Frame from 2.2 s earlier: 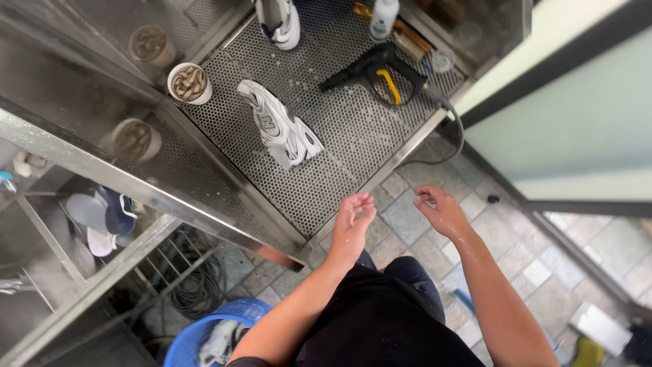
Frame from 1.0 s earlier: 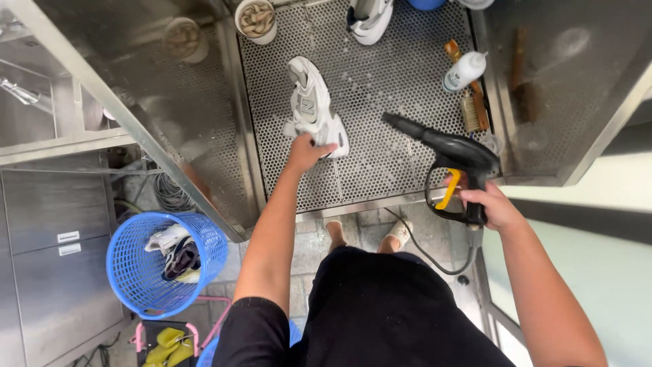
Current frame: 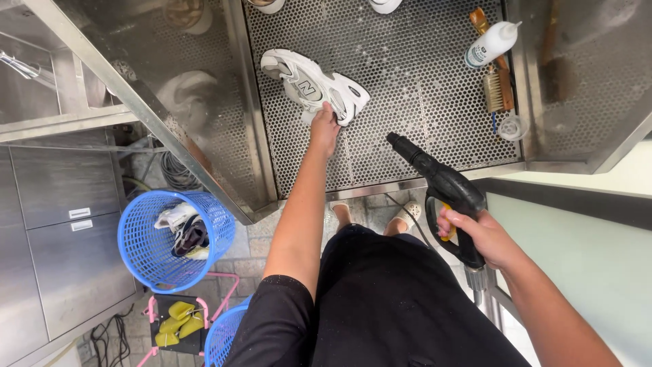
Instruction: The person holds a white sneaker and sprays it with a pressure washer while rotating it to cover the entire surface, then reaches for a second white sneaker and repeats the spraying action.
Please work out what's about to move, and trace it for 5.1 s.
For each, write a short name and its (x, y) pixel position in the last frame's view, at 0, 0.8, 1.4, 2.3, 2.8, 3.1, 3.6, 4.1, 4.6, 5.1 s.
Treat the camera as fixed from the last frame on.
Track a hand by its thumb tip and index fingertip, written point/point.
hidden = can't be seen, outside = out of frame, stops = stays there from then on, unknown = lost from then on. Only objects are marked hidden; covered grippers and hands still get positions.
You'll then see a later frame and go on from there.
white and gray sneaker: (314, 88) (316, 89) (317, 89) (317, 89) (317, 88) (319, 88) (320, 91) (319, 92) (328, 97) (344, 106)
black pressure washer gun: (448, 191) (435, 197) (428, 193) (428, 188) (436, 189) (439, 195) (426, 184) (418, 184) (445, 191) (499, 171)
left hand: (325, 102)/(335, 104) (326, 105)/(333, 105) (326, 106)/(337, 106) (327, 107)/(337, 107) (315, 104)/(332, 105) (319, 108)/(320, 100) (340, 140)/(325, 105) (339, 141)/(328, 111) (339, 129)/(335, 113) (353, 126)/(350, 98)
right hand: (449, 214)/(443, 217) (431, 222)/(436, 225) (423, 219)/(430, 224) (423, 216)/(429, 219) (432, 217)/(432, 217) (438, 221)/(441, 224) (424, 212)/(428, 215) (415, 214)/(422, 217) (445, 228)/(438, 217) (497, 186)/(479, 195)

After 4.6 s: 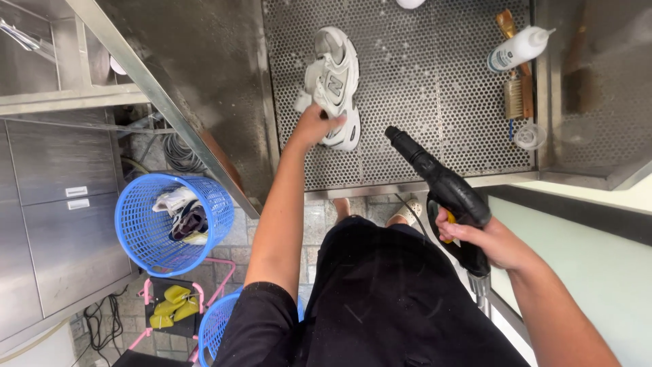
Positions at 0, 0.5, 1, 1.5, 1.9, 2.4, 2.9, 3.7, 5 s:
white and gray sneaker: (334, 88) (346, 95) (340, 82) stops
black pressure washer gun: (452, 194) (501, 168) (477, 178) (466, 173) (457, 172) (453, 169) (452, 168) (453, 166) (457, 159)
left hand: (343, 121)/(339, 105) (357, 119)/(356, 90) (335, 85)/(342, 80) (325, 81)/(336, 78) (324, 81)/(336, 79) (326, 80)/(338, 79) stops
right hand: (447, 229)/(440, 217) (503, 190)/(484, 198) (478, 196)/(464, 206) (464, 195)/(453, 203) (452, 192)/(445, 200) (448, 189)/(444, 202) (446, 190)/(442, 200) (446, 187)/(441, 198) (452, 177)/(447, 188)

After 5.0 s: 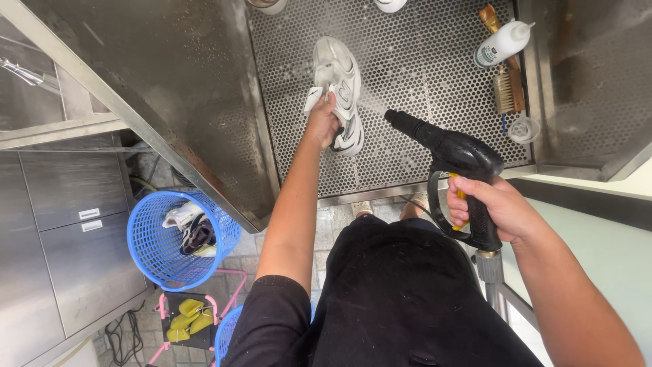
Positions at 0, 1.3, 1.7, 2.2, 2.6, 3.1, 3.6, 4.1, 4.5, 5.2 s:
black pressure washer gun: (461, 161) (459, 163) (457, 163) (467, 158) (452, 167) (451, 167) (453, 166) (462, 157) (447, 175) (468, 179)
left hand: (331, 93)/(341, 89) (332, 93)/(342, 89) (333, 92)/(342, 91) (334, 93)/(345, 90) (335, 92)/(345, 89) (335, 91)/(345, 89) (336, 93)/(346, 90) (336, 91)/(346, 90) (341, 90)/(349, 102) (363, 114)/(353, 100)
right hand: (458, 180)/(454, 191) (455, 183)/(453, 194) (451, 183)/(455, 200) (460, 179)/(459, 192) (447, 187)/(454, 204) (446, 186)/(453, 204) (447, 185)/(454, 199) (456, 180)/(455, 194) (442, 193)/(450, 208) (459, 201)/(457, 203)

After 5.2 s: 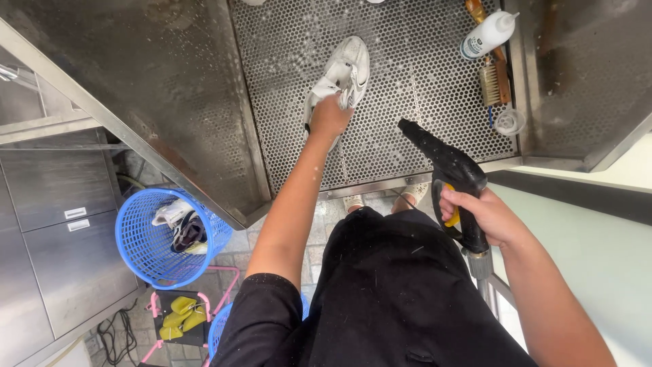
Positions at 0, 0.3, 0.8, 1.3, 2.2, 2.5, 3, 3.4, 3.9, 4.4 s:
white and gray sneaker: (337, 90) (343, 97) (339, 99) (336, 125) (338, 115) (335, 106) stops
black pressure washer gun: (454, 172) (480, 174) (508, 167) (511, 165) (461, 154) (453, 154) (446, 157) (449, 155) (455, 155) (460, 154)
left hand: (350, 109)/(340, 94) (336, 94)/(331, 88) (324, 102)/(332, 95) (330, 125)/(325, 129) (346, 101)/(344, 91) (345, 98)/(341, 80) (346, 88)/(347, 82) stops
right hand: (446, 194)/(444, 196) (471, 195)/(470, 198) (501, 190)/(498, 193) (508, 188)/(501, 190) (462, 170)/(450, 177) (454, 171)/(443, 180) (446, 174)/(438, 183) (448, 172)/(443, 181) (450, 173)/(446, 182) (452, 173)/(450, 181)

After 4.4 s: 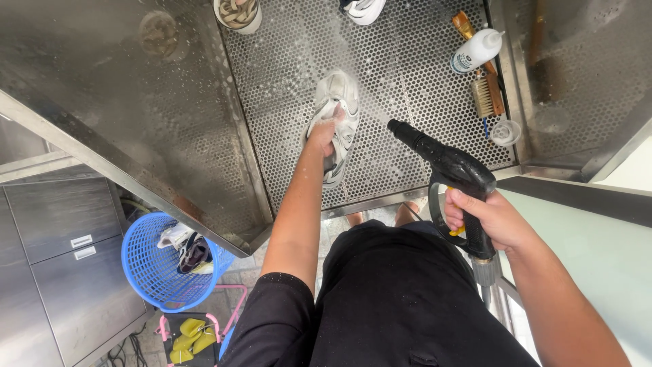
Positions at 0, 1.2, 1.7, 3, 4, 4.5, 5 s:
white and gray sneaker: (335, 126) (337, 126) (336, 127) (336, 124) (330, 83) (343, 78) (336, 100)
black pressure washer gun: (458, 173) (458, 171) (463, 168) (465, 176) (473, 178) stops
left hand: (341, 111)/(343, 104) (344, 114)/(347, 111) (345, 115)/(347, 108) (349, 130)/(349, 113) (329, 92)/(324, 81) (302, 76)/(321, 61) (353, 117)/(347, 94)
right hand: (451, 193)/(450, 200) (450, 188)/(451, 196) (453, 186)/(453, 192) (455, 197)/(455, 200) (462, 200)/(462, 201) stops

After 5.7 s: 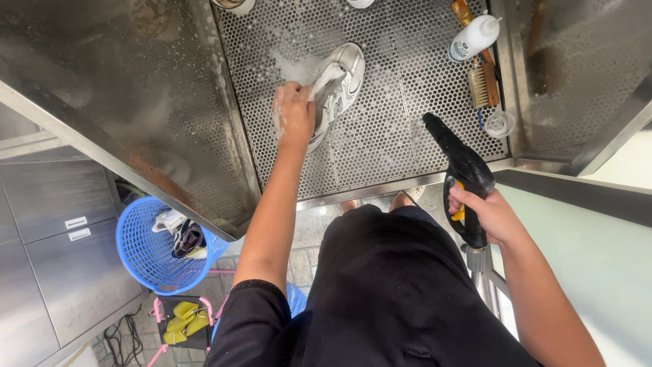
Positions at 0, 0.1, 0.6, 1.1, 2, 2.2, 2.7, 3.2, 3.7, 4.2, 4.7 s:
black pressure washer gun: (468, 170) (469, 170) (473, 168) (455, 170) (418, 144) (419, 143) (417, 139) (416, 138) stops
left hand: (311, 102)/(309, 90) (311, 102)/(311, 91) (328, 112)/(328, 113) (325, 74)/(325, 75) (331, 66)/(336, 63) stops
right hand: (454, 191)/(454, 194) (456, 191)/(455, 194) (462, 190)/(462, 192) (443, 188)/(446, 192) (404, 166)/(408, 172) (405, 165)/(408, 169) (402, 161)/(407, 166) (400, 160)/(407, 166) stops

